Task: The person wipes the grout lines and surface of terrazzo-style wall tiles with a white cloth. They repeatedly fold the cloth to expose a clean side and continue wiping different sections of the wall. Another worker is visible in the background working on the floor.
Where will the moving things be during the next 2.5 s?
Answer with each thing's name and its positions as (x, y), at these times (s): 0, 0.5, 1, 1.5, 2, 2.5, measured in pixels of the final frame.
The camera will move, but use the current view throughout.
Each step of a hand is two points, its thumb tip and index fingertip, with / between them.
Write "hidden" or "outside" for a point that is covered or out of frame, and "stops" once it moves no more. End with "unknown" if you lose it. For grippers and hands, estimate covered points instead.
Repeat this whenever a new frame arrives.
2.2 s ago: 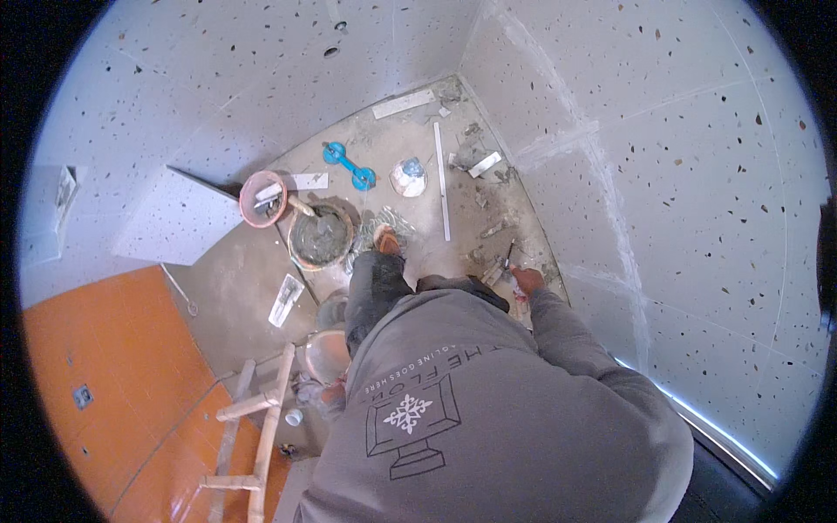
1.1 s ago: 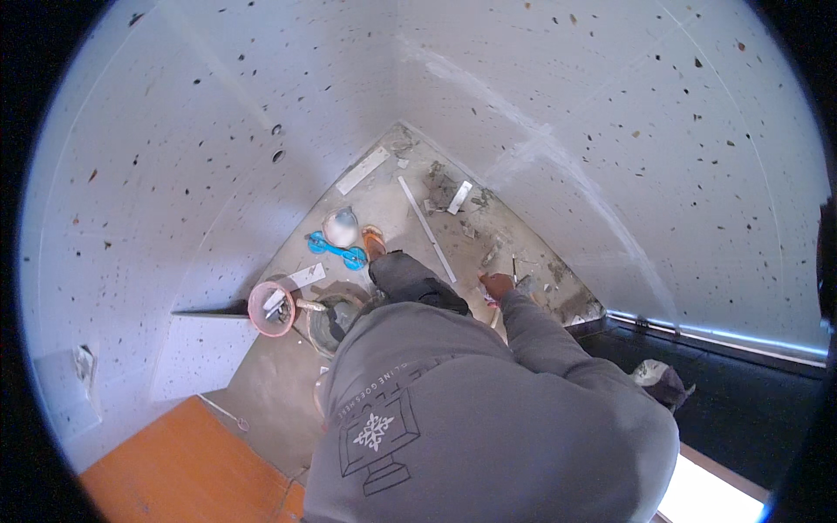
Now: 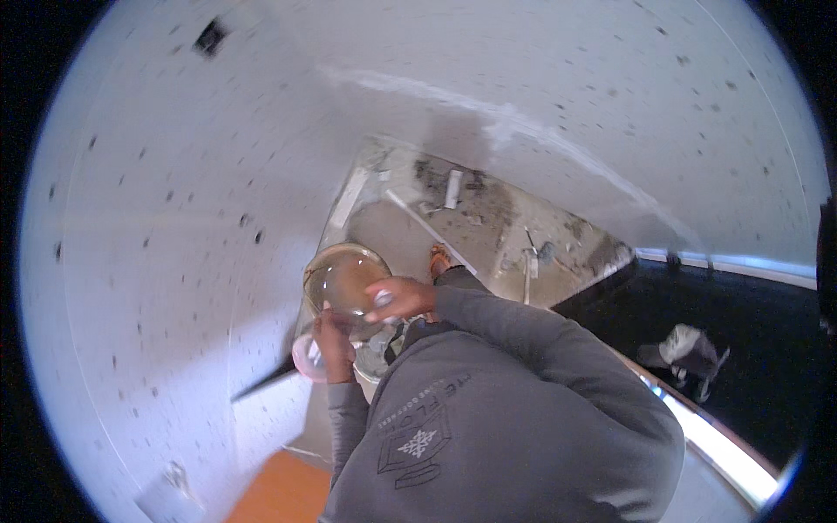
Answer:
round tan plastic basin: (348, 288) (455, 201) (501, 215) (501, 229) (506, 241) (511, 251)
white cloth: (383, 299) (436, 224) (499, 238) (512, 251) (517, 257) (523, 272)
left hand: (325, 305)/(335, 314) (430, 192)/(426, 196) (400, 70)/(395, 54) (388, 10)/outside unknown
right hand: (375, 319)/(371, 296) (418, 240)/(418, 216) (501, 221)/(501, 232) (524, 241)/(519, 246) (528, 253)/(523, 257) (537, 267)/(530, 270)

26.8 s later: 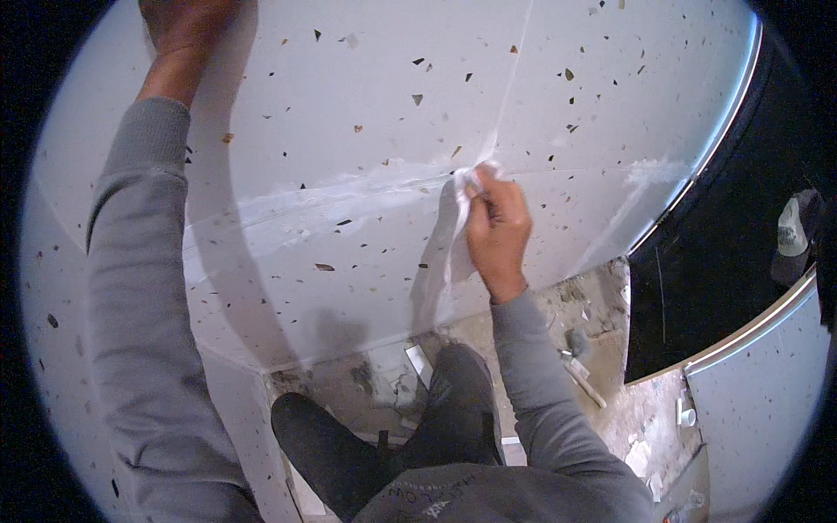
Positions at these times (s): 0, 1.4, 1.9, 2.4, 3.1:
white cloth: (467, 191) (427, 198) (307, 310) (349, 324) (342, 380)
right hand: (486, 183)/(488, 162) (418, 212)/(428, 193) (315, 315)/(314, 298) (371, 317)/(368, 288) (346, 371)/(339, 354)

